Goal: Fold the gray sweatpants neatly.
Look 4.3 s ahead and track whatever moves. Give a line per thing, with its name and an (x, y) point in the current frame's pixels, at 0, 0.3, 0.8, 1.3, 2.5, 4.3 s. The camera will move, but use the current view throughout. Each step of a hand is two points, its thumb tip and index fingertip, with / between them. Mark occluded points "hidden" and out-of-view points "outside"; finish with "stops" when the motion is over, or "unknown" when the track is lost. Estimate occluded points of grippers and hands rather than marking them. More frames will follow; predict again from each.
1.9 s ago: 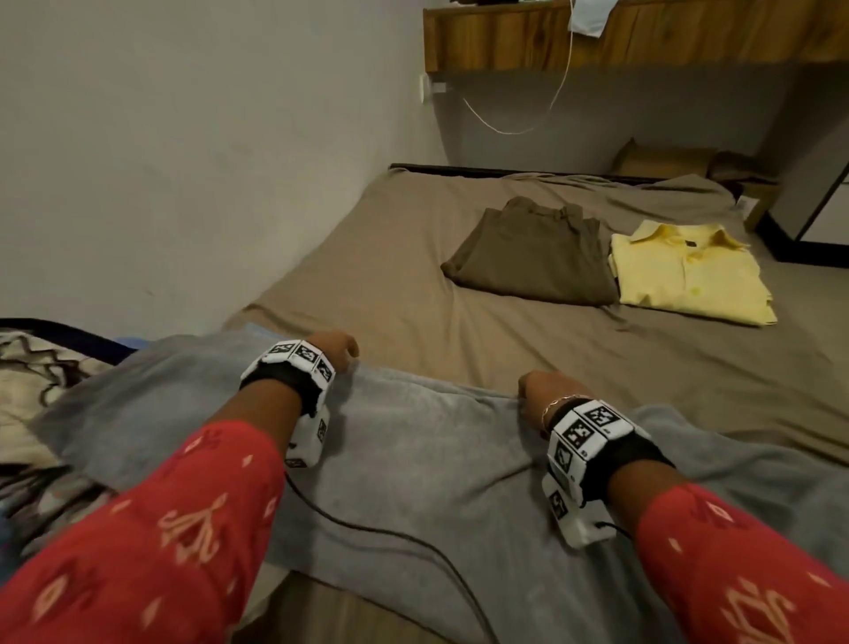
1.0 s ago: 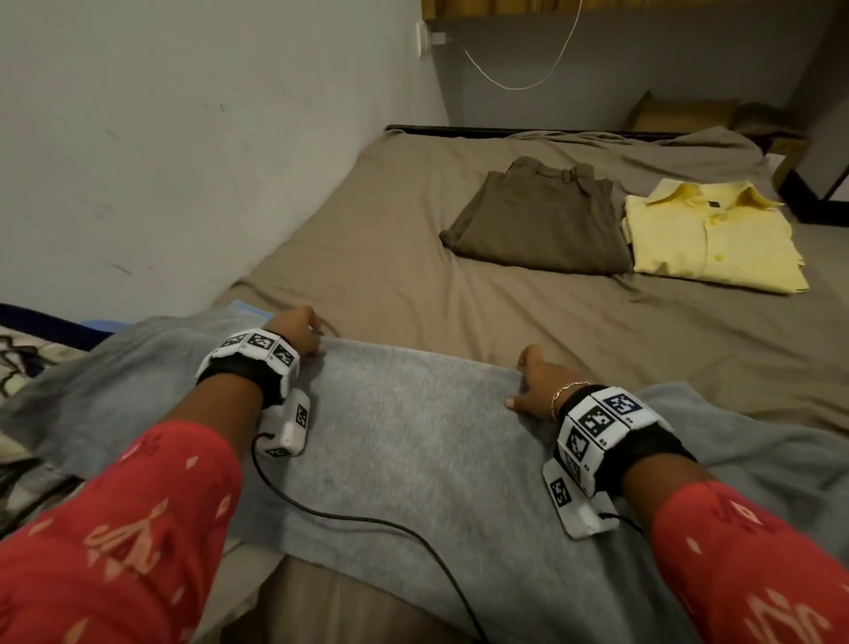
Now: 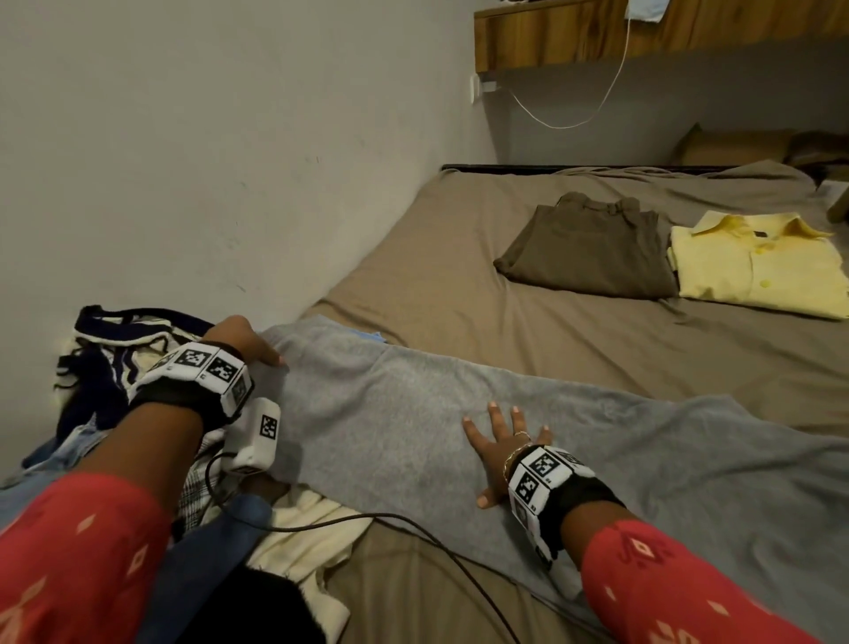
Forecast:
gray sweatpants: (517, 465) (587, 472) (668, 498) (678, 499) outside (712, 523)
left hand: (280, 363)/(248, 352) (345, 332)/(352, 309) (519, 424)/(521, 438) (488, 451)/(494, 438) (679, 571)/(623, 484) (500, 532)/(485, 504)
right hand: (482, 509)/(467, 420) (479, 484)/(475, 420) (569, 429)/(582, 408) (583, 501)/(570, 448) outside (689, 575)/(678, 480)

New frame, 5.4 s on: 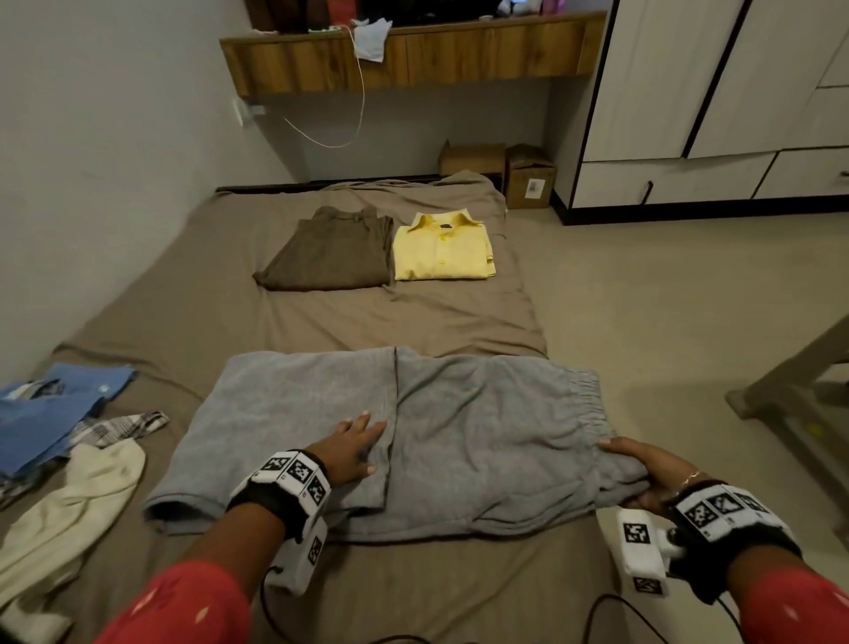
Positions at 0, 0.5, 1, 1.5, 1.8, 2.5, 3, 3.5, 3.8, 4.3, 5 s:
gray sweatpants: (405, 445) (361, 420) (271, 439) (269, 447) (277, 441) (306, 444) (308, 444) (300, 439) (303, 443) (291, 440) (403, 332)
left hand: (374, 469)/(381, 417) (350, 478)/(357, 438) (151, 404)/(196, 418) (170, 477)/(172, 443) (198, 432)/(201, 405) (270, 454)/(259, 395) (235, 430)/(209, 409) (197, 374)/(168, 383) (201, 399)/(187, 373) (256, 494)/(260, 445) (299, 386)/(368, 390)
right hand: (589, 452)/(583, 460) (475, 304)/(460, 292) (196, 385)/(207, 390) (313, 452)/(337, 394) (307, 434)/(335, 419) (370, 375)/(369, 353) (367, 359)/(368, 360) (356, 362)/(359, 361) (355, 366)/(359, 348) (328, 372)/(352, 375) (363, 448)/(344, 389)

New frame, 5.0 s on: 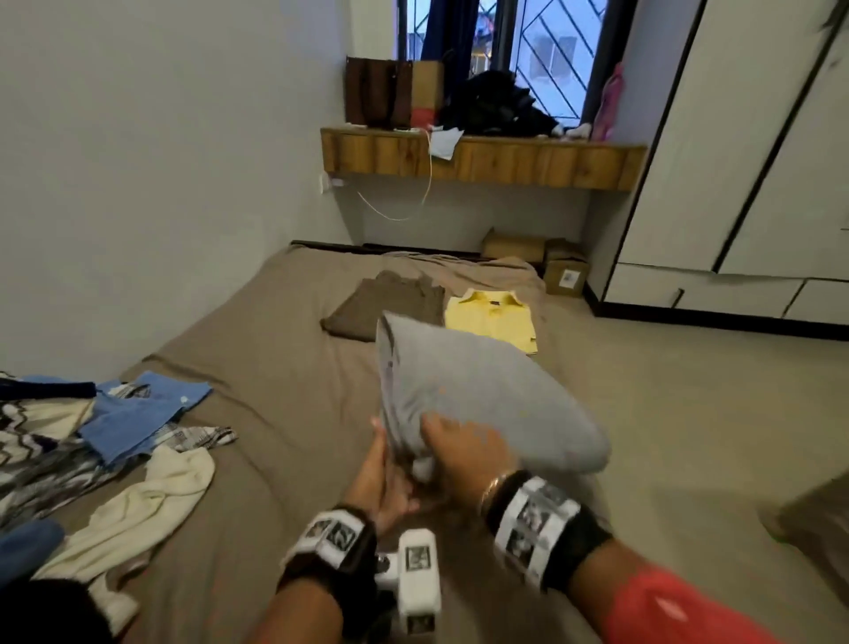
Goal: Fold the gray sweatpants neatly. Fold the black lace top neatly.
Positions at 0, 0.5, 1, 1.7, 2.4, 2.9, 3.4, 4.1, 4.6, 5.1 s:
gray sweatpants: (478, 392) (482, 491) (494, 493) (497, 504) (502, 500) (493, 540) (429, 358) (388, 300) (387, 294) (361, 312)
left hand: (383, 423)/(438, 438) (458, 563)/(416, 563) (426, 573)/(425, 583) (422, 442)/(397, 446) (456, 523)/(442, 543) (394, 490)/(396, 454) (347, 318)/(362, 319) (344, 321)/(345, 313) (338, 327)/(335, 322) (146, 460)/(153, 463)
right hand: (431, 488)/(424, 432) (598, 520)/(596, 501) (598, 510)/(591, 507) (547, 444)/(534, 417) (554, 492)/(564, 521) (562, 508)/(555, 528) (476, 329)/(476, 343) (425, 318)/(428, 322) (431, 317)/(437, 327) (337, 427)/(336, 442)

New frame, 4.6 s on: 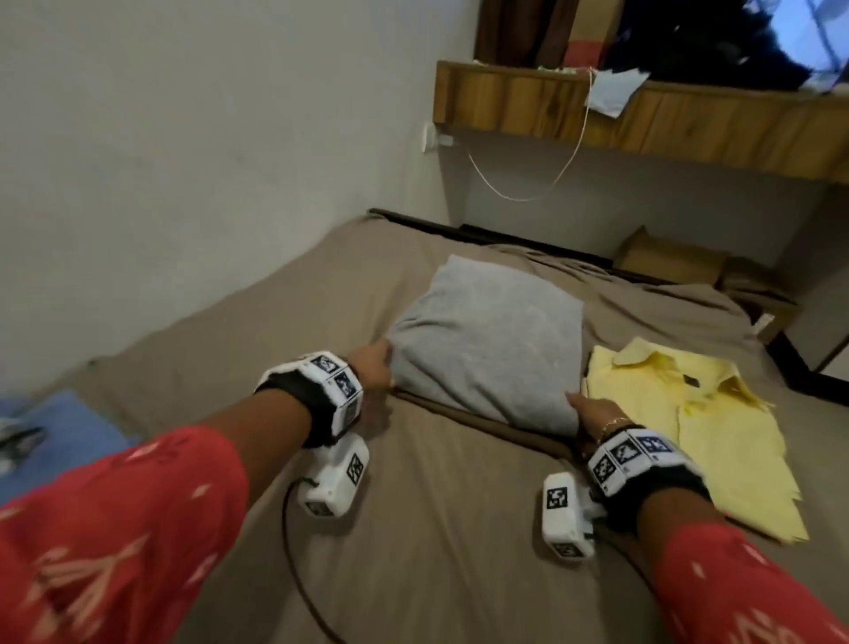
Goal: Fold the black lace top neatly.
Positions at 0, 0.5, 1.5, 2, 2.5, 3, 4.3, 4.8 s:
black lace top: outside outside hidden (113, 515) outside outside outside outside
right hand: (566, 393)/(569, 407) outside unknown

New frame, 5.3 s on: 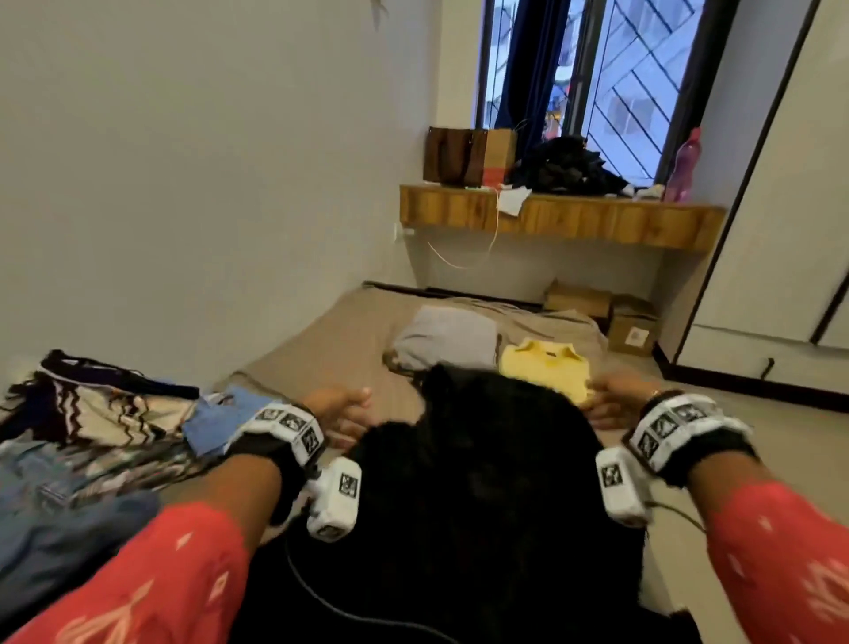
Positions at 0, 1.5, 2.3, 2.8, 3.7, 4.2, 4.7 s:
black lace top: (471, 518) (443, 520) (565, 394) (537, 412) (427, 432) (495, 332) (447, 519)
left hand: (371, 394)/(370, 409) (440, 301)/(443, 300) (500, 311)/(480, 276) (411, 178)/(411, 214) (305, 247)/(318, 221) (302, 242)/(316, 189) (262, 485)/(289, 471)
right hand: (590, 386)/(590, 396) (484, 328)/(479, 323) (598, 151)/(555, 131) (615, 324)/(605, 307) (514, 369)/(500, 376) (600, 244)/(598, 219) outside/(488, 593)

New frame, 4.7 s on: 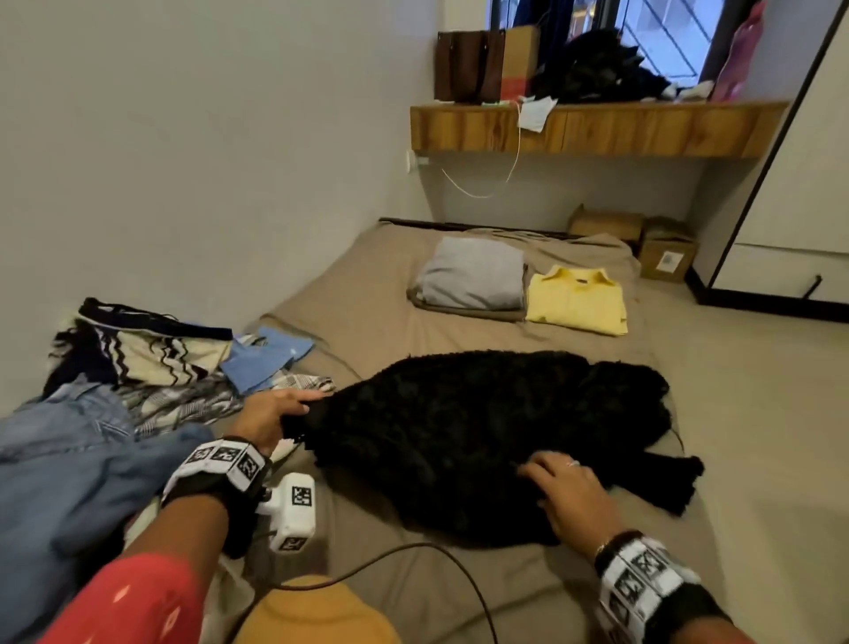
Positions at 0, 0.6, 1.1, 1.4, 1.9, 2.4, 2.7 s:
black lace top: (484, 438) (461, 464) (472, 462) (462, 447) (457, 441) (460, 430) (490, 373)
left hand: (302, 414)/(326, 400) (275, 411)/(289, 397) (372, 510)/(396, 500) (289, 422)/(298, 428) (383, 452)/(411, 470) (351, 486)/(329, 474) (441, 403)/(408, 385)
right hand: (563, 575)/(527, 502) (480, 603)/(509, 598) (571, 601)/(566, 577) (526, 641)/outside (587, 460)/(625, 463) (629, 300)/(625, 316) (624, 168)/(613, 132)

